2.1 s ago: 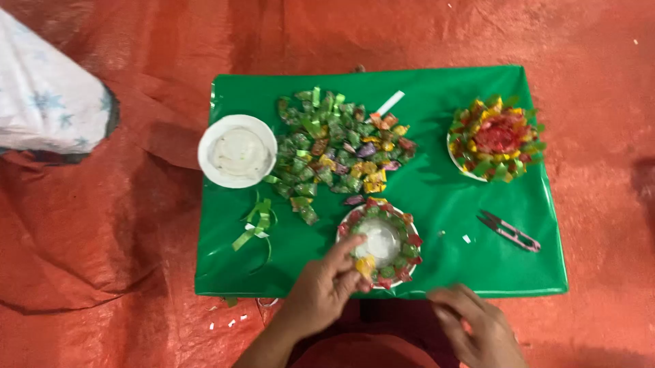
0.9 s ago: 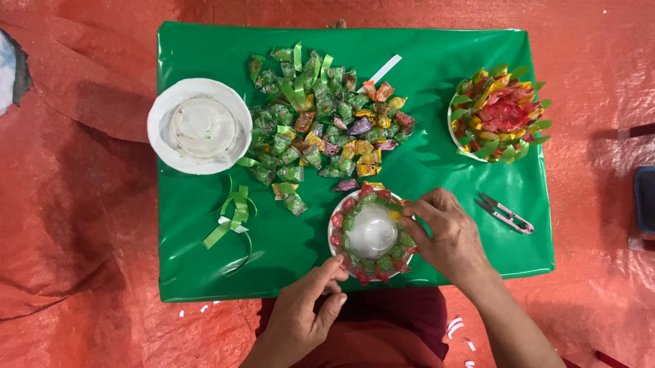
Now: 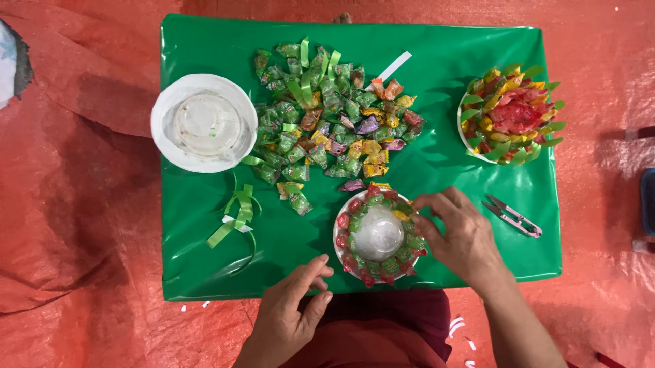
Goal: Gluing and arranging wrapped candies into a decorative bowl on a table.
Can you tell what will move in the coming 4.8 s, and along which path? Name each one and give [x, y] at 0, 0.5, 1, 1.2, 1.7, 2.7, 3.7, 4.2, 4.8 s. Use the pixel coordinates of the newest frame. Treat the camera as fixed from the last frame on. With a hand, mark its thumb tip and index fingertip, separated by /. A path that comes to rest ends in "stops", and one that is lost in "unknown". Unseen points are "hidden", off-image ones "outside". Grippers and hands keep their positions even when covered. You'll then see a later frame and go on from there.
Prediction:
white bowl decorated with red and green candies: [378, 234] [378, 234] [378, 236] [379, 236] [386, 247] stops
yellow wrapped candy: [370, 147] [367, 145] [458, 257] [445, 265] [439, 235] [401, 219] [407, 225] stops
yellow wrapped candy: [377, 158] [377, 158] [377, 158] [377, 158] [377, 158] [377, 158] [377, 158] [394, 158] [441, 251]
left hand: [329, 294]/[325, 258] [313, 297]/[312, 271] [326, 243]/[318, 208] [323, 239]/[317, 207] [325, 282]/[314, 245] [387, 214]/[385, 212] [330, 240]/[330, 224] [335, 253]/[336, 238] [413, 254]/[416, 237]
right hand: [416, 216]/[416, 204] [377, 147]/[384, 147] [472, 265]/[462, 264] [456, 271]/[449, 273] [452, 239]/[444, 241] [413, 224]/[416, 229] [404, 169]/[397, 162] [391, 159]/[388, 146] [448, 248]/[452, 250]

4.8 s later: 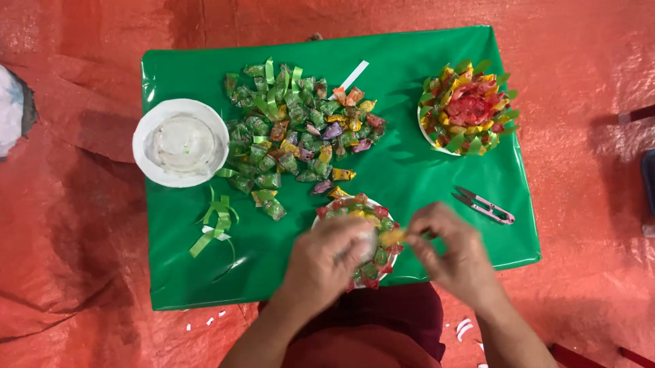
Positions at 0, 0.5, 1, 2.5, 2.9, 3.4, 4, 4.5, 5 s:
yellow wrapped candy: [391, 237] [384, 239] [377, 233] [350, 215] stops
yellow wrapped candy: [325, 154] [325, 154] [325, 154] [325, 154] [325, 154] [328, 159] [322, 163] [359, 234] [365, 222]
left hand: [366, 242]/[370, 228] [378, 223]/[381, 223] [382, 216]/[381, 214] [307, 233]/[304, 208] [297, 272]/[292, 239] [297, 273]/[298, 250] [276, 260]/[281, 242] [360, 243]/[362, 222] [339, 222]/[343, 212]
right hand: [407, 237]/[411, 238] [396, 241]/[402, 249] [391, 238]/[392, 245] [419, 265]/[427, 232] [386, 191]/[377, 178] [343, 150]/[331, 149] [339, 166]/[334, 155] [380, 238]/[377, 235] [385, 225]/[388, 229]

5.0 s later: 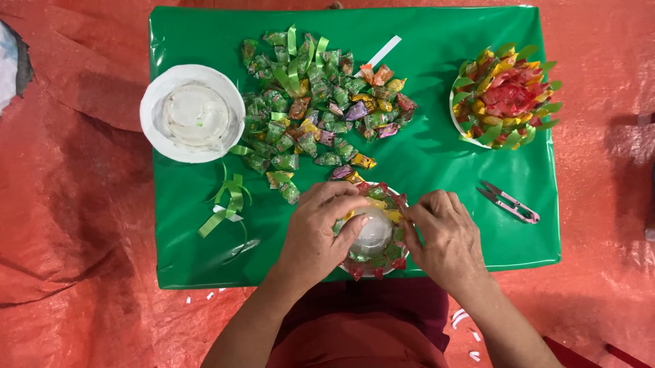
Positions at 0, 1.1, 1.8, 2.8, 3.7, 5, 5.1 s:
yellow wrapped candy: [393, 216] [367, 206] stops
yellow wrapped candy: [395, 86] [395, 86] [395, 86] [404, 83] [385, 316] [373, 211] [371, 211]
left hand: [365, 213]/[369, 203] [329, 214]/[333, 199] [319, 262]/[308, 226] [307, 263]/[305, 237] [376, 312]/[372, 309] [296, 264]/[296, 255] [295, 263]/[295, 254]
right hand: [407, 218]/[410, 222] [425, 224]/[427, 211] [423, 216]/[428, 176] [414, 88]/[413, 86] [393, 317]/[391, 306] [386, 213]/[394, 203] [385, 212]/[393, 203]

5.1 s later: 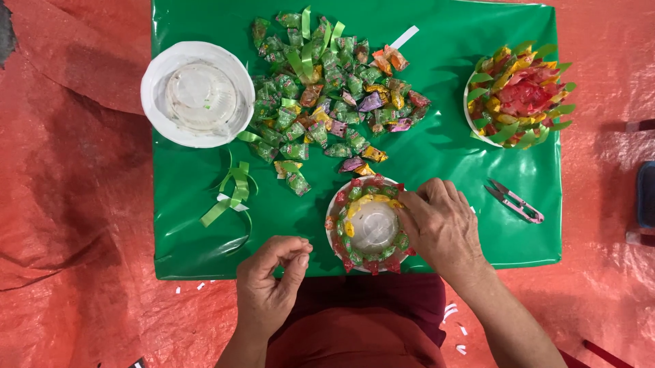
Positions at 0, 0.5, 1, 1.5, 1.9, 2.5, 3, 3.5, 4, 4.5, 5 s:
yellow wrapped candy: [321, 118] [321, 118] [321, 118] [321, 118] [320, 120] [389, 263] [405, 281] [396, 199] [388, 196] stops
left hand: [305, 256]/[305, 247] [312, 246]/[314, 227] [316, 245]/[305, 209] [301, 230]/[306, 217] [311, 112]/[311, 113] [376, 262]/[374, 267] [363, 290]/[365, 285] [384, 199]/[387, 195] [376, 189]/[376, 189] [377, 188]/[377, 188] [349, 194]/[353, 187]
right hand: [395, 206]/[403, 198] [437, 226]/[436, 209] [438, 256]/[453, 218] [444, 213]/[451, 180] [447, 219]/[452, 203] [417, 283]/[417, 265] [424, 293]/[418, 293] [401, 208]/[413, 208] [396, 204]/[406, 206] [394, 198]/[401, 199] [439, 224]/[436, 217]

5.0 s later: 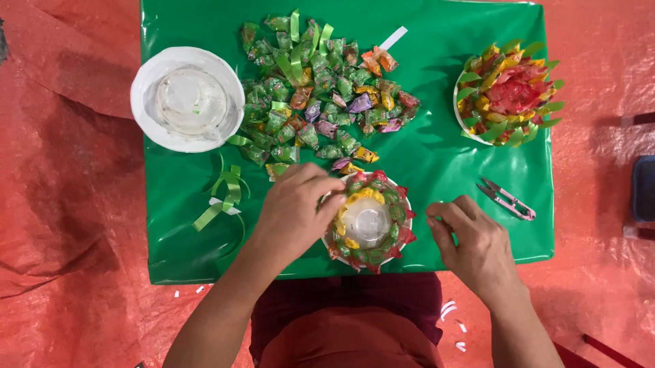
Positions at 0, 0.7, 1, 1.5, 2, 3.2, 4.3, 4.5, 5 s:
yellow wrapped candy: hidden hidden hidden hidden hidden [300, 133] [367, 304] [367, 307] [390, 209]
left hand: [341, 194]/[345, 186] [317, 206]/[318, 197] [311, 210]/[312, 189] [314, 220]/[304, 189] [289, 214]/[289, 193] [296, 144]/[297, 126] [379, 314]/[378, 309] [386, 318]/[383, 300] [363, 205]/[367, 199]
right hand: [431, 221]/[429, 214] [381, 196]/[385, 195] [398, 206]/[395, 190] [430, 245]/[432, 211] [447, 211]/[449, 181] [442, 214]/[440, 200] [394, 328]/[383, 306] [393, 326]/[391, 312] [406, 214]/[410, 212]

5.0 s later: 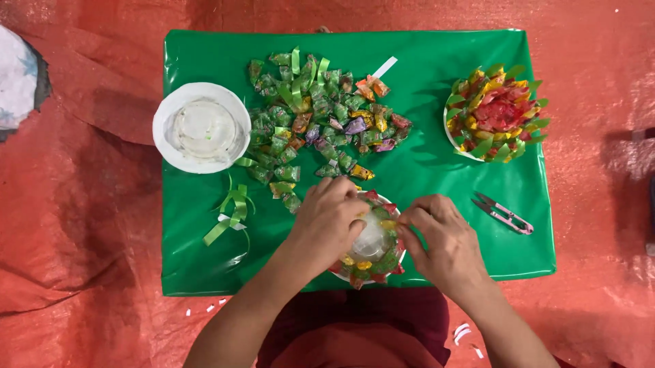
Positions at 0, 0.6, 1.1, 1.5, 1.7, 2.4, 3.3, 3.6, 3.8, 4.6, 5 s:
yellow wrapped candy: [388, 224] [374, 213] stops
yellow wrapped candy: hidden hidden hidden hidden hidden hidden hidden hidden hidden [317, 179] [363, 264]
left hand: [360, 220]/[364, 213] [364, 207]/[358, 211] [362, 206]/[360, 207] [362, 206]/[361, 207] [359, 207]/[359, 209] [290, 106]/[305, 99] [290, 121]/[299, 120] [277, 128]/[284, 130] [280, 137]/[283, 132] [312, 184]/[324, 170] [358, 253]/[377, 221]
right hand: [399, 226]/[403, 224] [382, 212]/[384, 213] [379, 209]/[378, 208] [378, 206]/[381, 210] [378, 209]/[380, 207] [466, 231]/[462, 224] [461, 233]/[457, 226] [460, 232]/[454, 226] [460, 232]/[453, 228] [467, 235]/[460, 229] [397, 284]/[391, 253]

